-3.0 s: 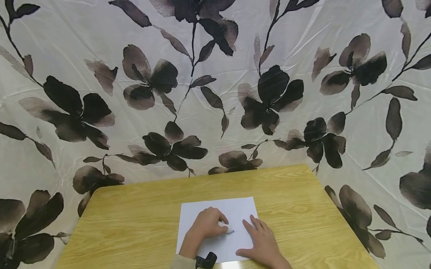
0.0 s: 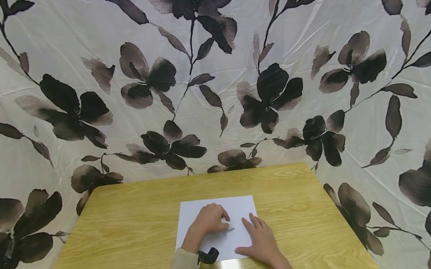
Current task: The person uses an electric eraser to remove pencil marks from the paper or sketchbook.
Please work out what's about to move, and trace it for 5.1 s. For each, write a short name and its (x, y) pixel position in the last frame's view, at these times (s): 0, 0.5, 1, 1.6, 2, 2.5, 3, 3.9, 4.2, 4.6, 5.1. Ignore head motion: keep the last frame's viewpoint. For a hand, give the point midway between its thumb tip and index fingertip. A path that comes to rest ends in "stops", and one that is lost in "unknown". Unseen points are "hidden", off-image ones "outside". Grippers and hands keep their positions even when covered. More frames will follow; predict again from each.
white electric eraser: (224, 220) (226, 222) (226, 221) (229, 222) (228, 221) (223, 222) (221, 222) (168, 230) (154, 235) (165, 241) (190, 228)
left hand: (222, 222) (224, 223) (225, 223) (228, 223) (226, 222) (222, 223) (220, 222) (166, 227) (153, 232) (165, 237) (189, 226)

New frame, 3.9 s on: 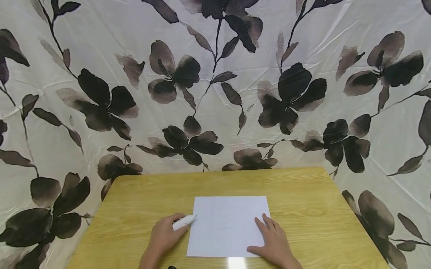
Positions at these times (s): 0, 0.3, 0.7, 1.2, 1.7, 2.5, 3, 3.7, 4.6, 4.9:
white electric eraser: (183, 222) (169, 225) (180, 232) (204, 222) (213, 224) (214, 224) (216, 224) (216, 223) (220, 222) (221, 222)
left hand: (181, 219) (169, 223) (180, 228) (203, 220) (211, 222) (213, 222) (214, 222) (215, 221) (218, 221) (219, 221)

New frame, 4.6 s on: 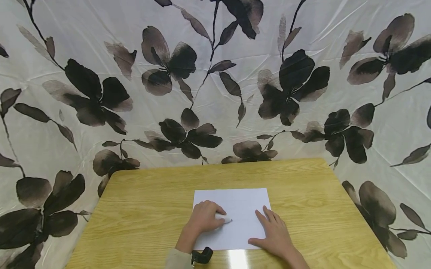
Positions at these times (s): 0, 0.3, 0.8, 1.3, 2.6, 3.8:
white electric eraser: (220, 217) (221, 216) (221, 216) (220, 216) (183, 214) (144, 212)
left hand: (218, 215) (219, 215) (219, 216) (219, 215) (182, 210) (140, 210)

